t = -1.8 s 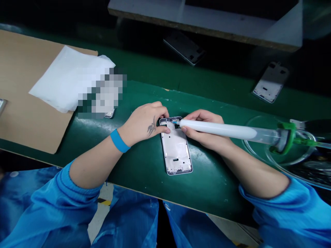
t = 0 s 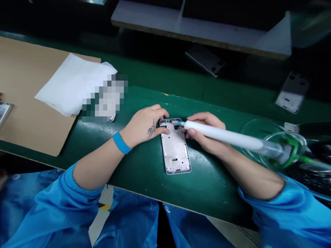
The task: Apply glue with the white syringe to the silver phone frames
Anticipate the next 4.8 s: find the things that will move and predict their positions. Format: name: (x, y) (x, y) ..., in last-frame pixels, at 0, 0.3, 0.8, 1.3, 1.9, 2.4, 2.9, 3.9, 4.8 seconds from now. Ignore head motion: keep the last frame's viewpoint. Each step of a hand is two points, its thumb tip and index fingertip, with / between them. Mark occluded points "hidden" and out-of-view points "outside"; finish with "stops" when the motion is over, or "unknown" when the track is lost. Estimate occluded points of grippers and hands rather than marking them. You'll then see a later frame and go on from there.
white glue syringe: (234, 139) (189, 121) (230, 82) (220, 88) (209, 172) (265, 117) (207, 150) (230, 141) (228, 141)
silver phone frame: (175, 147) (170, 102) (202, 22) stops
silver phone frame: (205, 60) (205, 60) (205, 60) (220, 69) (172, 159) (200, 185) (166, 121) (178, 152) (178, 151)
left hand: (175, 132)/(168, 117) (155, 99)/(152, 94) (160, 108)/(154, 105) (159, 110)/(154, 107) (169, 134)/(172, 95) (186, 193)/(221, 164) (178, 130)/(159, 97) (179, 142)/(172, 124) (178, 142)/(171, 125)
right hand: (185, 133)/(186, 121) (165, 111)/(167, 92) (219, 77)/(237, 58) (218, 89)/(238, 63) (186, 150)/(189, 140) (241, 96)/(228, 95) (181, 136)/(185, 110) (184, 131)/(187, 126) (181, 133)/(185, 127)

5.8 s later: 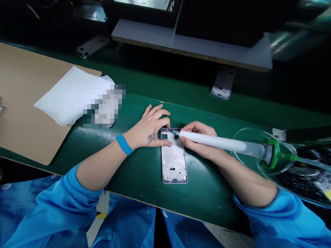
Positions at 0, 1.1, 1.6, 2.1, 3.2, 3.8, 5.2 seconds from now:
white glue syringe: (225, 143) (222, 142) (224, 142) (206, 112) (215, 133) (216, 146) (215, 138)
silver phone frame: (174, 156) (173, 156) (173, 156) (197, 103) (234, 73) stops
silver phone frame: (108, 107) (108, 107) (108, 107) (108, 107) (160, 125) (157, 145) (171, 151)
left hand: (174, 148)/(167, 131) (174, 148)/(168, 131) (174, 148)/(168, 131) (160, 110)/(159, 104) (149, 129)/(154, 133) (163, 137)/(156, 120) (172, 139)/(162, 127)
right hand: (177, 138)/(183, 134) (177, 135)/(181, 131) (177, 136)/(183, 132) (187, 98)/(196, 80) (192, 115)/(195, 106) (188, 136)/(178, 115) (175, 130)/(179, 127)

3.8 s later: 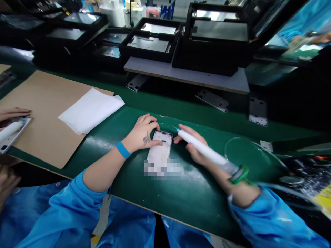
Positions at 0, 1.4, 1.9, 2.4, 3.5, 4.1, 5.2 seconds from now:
white glue syringe: (208, 152) (208, 146) (203, 147) (204, 146) (209, 145) stops
silver phone frame: (159, 154) (171, 157) stops
left hand: (164, 145)/(158, 131) (172, 147)/(164, 137) stops
right hand: (185, 143)/(177, 126) (174, 140)/(178, 137) (172, 141)/(175, 138) (172, 142)/(175, 138) (174, 142)/(178, 138) (174, 141)/(179, 138) (174, 139)/(179, 137)

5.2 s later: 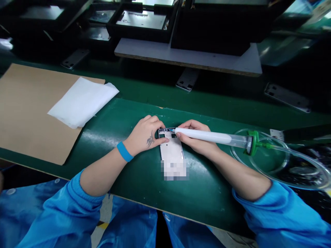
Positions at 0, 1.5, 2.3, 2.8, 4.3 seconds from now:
white glue syringe: (213, 137) (219, 99) (210, 161) (220, 144) (215, 147)
silver phone frame: (172, 154) (190, 94) stops
silver phone frame: (188, 79) (213, 84) (181, 159) (176, 160) (176, 160)
left hand: (172, 141)/(163, 131) (167, 137)/(164, 115) (162, 139)/(167, 142) (172, 150)/(168, 133) (172, 149)/(169, 135)
right hand: (173, 134)/(178, 131) (210, 97)/(232, 80) (185, 153)/(184, 134) (184, 141)/(187, 136) (180, 143)/(184, 139)

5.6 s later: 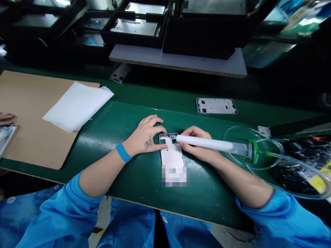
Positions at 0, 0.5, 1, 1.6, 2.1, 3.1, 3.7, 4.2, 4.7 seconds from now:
white glue syringe: (213, 145) (213, 144) (211, 143) (190, 158) (182, 151) (196, 127) (194, 126) (220, 139) (202, 137)
silver phone frame: (172, 159) (172, 159) (172, 159) (148, 126) (227, 92) stops
silver phone frame: (121, 72) (121, 72) (121, 72) (121, 72) (121, 72) (163, 135) (172, 155) (166, 155) (161, 153)
left hand: (168, 149)/(165, 135) (169, 149)/(166, 135) (169, 149)/(166, 135) (142, 110)/(141, 108) (140, 103)/(135, 95) (154, 145)/(142, 121) (164, 148)/(171, 126) (166, 146)/(163, 129) (166, 147)/(164, 131)
right hand: (179, 142)/(183, 138) (178, 140)/(182, 136) (177, 141)/(181, 136) (161, 152)/(159, 132) (166, 136)/(164, 122) (185, 115)/(185, 105) (180, 115)/(182, 104) (185, 130)/(184, 123) (167, 135)/(171, 131)

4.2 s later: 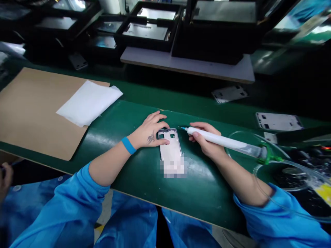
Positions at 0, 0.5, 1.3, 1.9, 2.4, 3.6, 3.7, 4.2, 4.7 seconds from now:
white glue syringe: (223, 141) (206, 139) (206, 141) (208, 140) (208, 140) (213, 139) stops
right hand: (190, 131)/(189, 125) (171, 135)/(175, 132) (172, 136)/(175, 132) (171, 137)/(176, 134) (171, 137)/(177, 134) (174, 136)/(180, 134) stops

